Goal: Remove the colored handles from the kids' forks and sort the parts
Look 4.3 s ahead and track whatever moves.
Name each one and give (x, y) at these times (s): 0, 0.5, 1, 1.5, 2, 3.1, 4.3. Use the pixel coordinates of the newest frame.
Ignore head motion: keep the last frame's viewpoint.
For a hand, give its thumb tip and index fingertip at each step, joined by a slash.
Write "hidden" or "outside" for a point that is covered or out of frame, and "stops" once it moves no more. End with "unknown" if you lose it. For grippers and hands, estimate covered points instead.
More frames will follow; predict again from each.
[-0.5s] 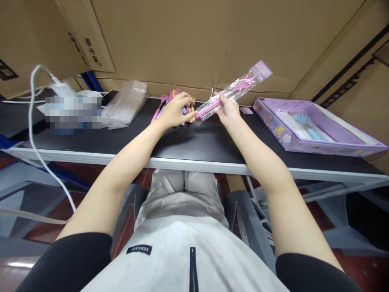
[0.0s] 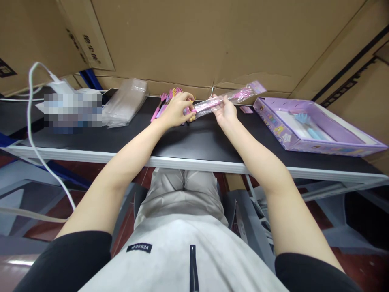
pink kids' fork: (219, 101) (212, 103) (211, 103) (201, 99) (176, 92) (181, 103) hidden
clear plastic sleeve: (225, 99) (220, 102) (219, 101) (240, 98) (244, 98) (230, 102) (191, 134)
small pink label card: (258, 88) (251, 97) (251, 96) (275, 102) (275, 101) (258, 91) (195, 99)
left hand: (194, 113)/(191, 113) (188, 110)/(184, 110) (189, 111)/(187, 112) (183, 102)/(178, 103) (176, 97)/(172, 99) (192, 108)/(187, 113) (190, 111)/(189, 103)
right hand: (220, 85)/(214, 93) (239, 90)/(229, 91) (242, 88)/(229, 88) (265, 101)/(262, 93) (267, 98)/(260, 91) (247, 83)/(237, 90) (199, 107)/(205, 106)

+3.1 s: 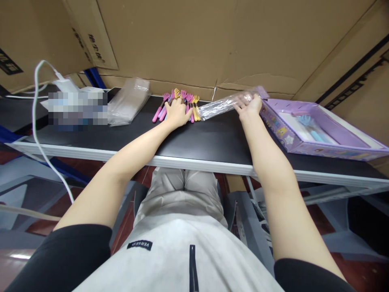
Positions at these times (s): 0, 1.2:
clear plastic sleeve: (232, 102) (192, 134)
small pink label card: (261, 92) (197, 99)
left hand: (195, 108)/(189, 112) (193, 111)/(191, 103)
right hand: (251, 83)/(240, 90) (201, 107)/(208, 106)

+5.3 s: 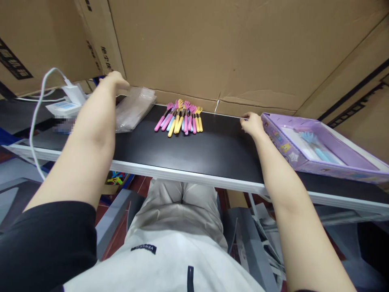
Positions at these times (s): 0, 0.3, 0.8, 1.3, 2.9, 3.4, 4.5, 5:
small pink label card: (245, 118) (244, 118) (244, 120) (244, 120) (251, 125) stops
light blue kids' fork: (316, 148) (316, 148) (316, 148) (316, 148) (316, 148) hidden (335, 71) (233, 101)
clear plastic sleeve: (316, 148) (316, 148) (316, 148) (316, 148) (316, 148) hidden (335, 71) (238, 98)
right hand: (242, 121)/(240, 118) (241, 121)/(239, 119) (240, 121)/(239, 118) (240, 121)/(239, 118) (308, 134)/(327, 141) unknown

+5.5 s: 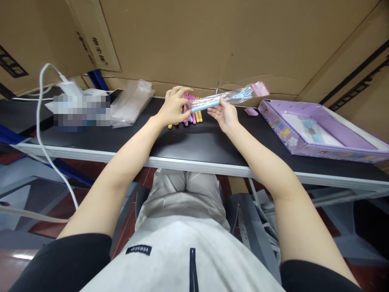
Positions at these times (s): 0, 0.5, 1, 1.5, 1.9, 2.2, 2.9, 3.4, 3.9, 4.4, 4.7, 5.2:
light blue kids' fork: (222, 99) (220, 103) (218, 103) (217, 103) (210, 101) (210, 102) (186, 82) (173, 97) (171, 101) (171, 100) stops
clear plastic sleeve: (228, 97) (225, 101) (222, 101) (222, 101) (218, 99) (217, 100) (251, 96) (243, 94) (236, 99) (230, 100) (227, 103) (223, 106)
small pink label card: (260, 89) (253, 98) (251, 100) (252, 100) (251, 100) (248, 99) (282, 106) (275, 102) (268, 100) (263, 99) (259, 99) (254, 97)
left hand: (193, 113)/(188, 113) (197, 110)/(192, 111) (189, 108)/(188, 107) (192, 109)/(189, 109) (187, 105)/(181, 104) (187, 107)/(180, 106) (174, 88)/(172, 90) (174, 99)/(174, 99) (178, 112)/(176, 109) (182, 113)/(182, 108) (180, 111)/(181, 102) (178, 109)/(179, 103)
right hand: (218, 88)/(217, 101) (217, 90)/(216, 102) (218, 90)/(217, 102) (217, 91)/(218, 103) (238, 85)/(228, 94) (236, 87)/(228, 94) (278, 99)/(269, 90) (271, 94)/(257, 88) (264, 92)/(250, 90) (255, 84)/(242, 90) (252, 89)/(243, 92) (241, 91)/(239, 94)

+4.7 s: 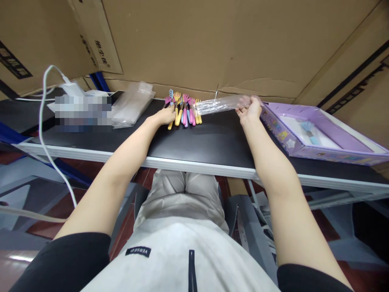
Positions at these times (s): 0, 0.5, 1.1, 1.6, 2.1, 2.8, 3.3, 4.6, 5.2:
clear plastic sleeve: (226, 105) (222, 108) (199, 139) (193, 141) (187, 143) (191, 136) (192, 135) (214, 103) (216, 93)
small pink label card: (258, 101) (253, 100) (206, 104) (196, 104) (201, 107) (234, 110) (249, 112) stops
left hand: (180, 113)/(181, 103) (178, 110)/(179, 105) (198, 107)/(198, 112) (191, 109)/(189, 111) (195, 112)/(193, 115) (187, 106)/(185, 108) (187, 106)/(185, 106) (205, 126)/(207, 101) (200, 120)/(208, 101)
right hand: (251, 91)/(242, 94) (240, 94)/(238, 97) (200, 111)/(205, 109) (198, 108)/(204, 109) (203, 104)/(206, 105) unknown

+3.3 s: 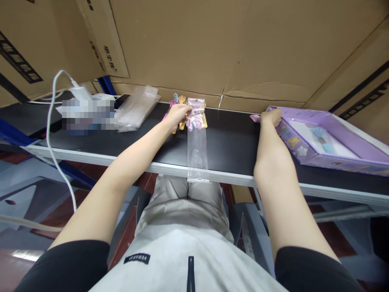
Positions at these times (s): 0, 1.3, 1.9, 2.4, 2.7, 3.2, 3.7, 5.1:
clear plastic sleeve: (197, 140) (220, 108) (222, 98) (198, 58) (129, 79) (133, 106) (140, 106) (134, 108)
left hand: (192, 110)/(190, 111) (210, 131)/(212, 105) (204, 125)/(214, 105) (189, 94)/(192, 72) (138, 91)/(132, 75) (160, 112)/(145, 99) (146, 98)/(143, 89) (153, 118)/(147, 108)
right hand: (266, 116)/(270, 113) (226, 99)/(226, 91) (225, 95)/(226, 88) (233, 93)/(241, 77) (230, 100)/(239, 84) (222, 101)/(227, 85) (220, 106)/(219, 96) (215, 112)/(214, 104)

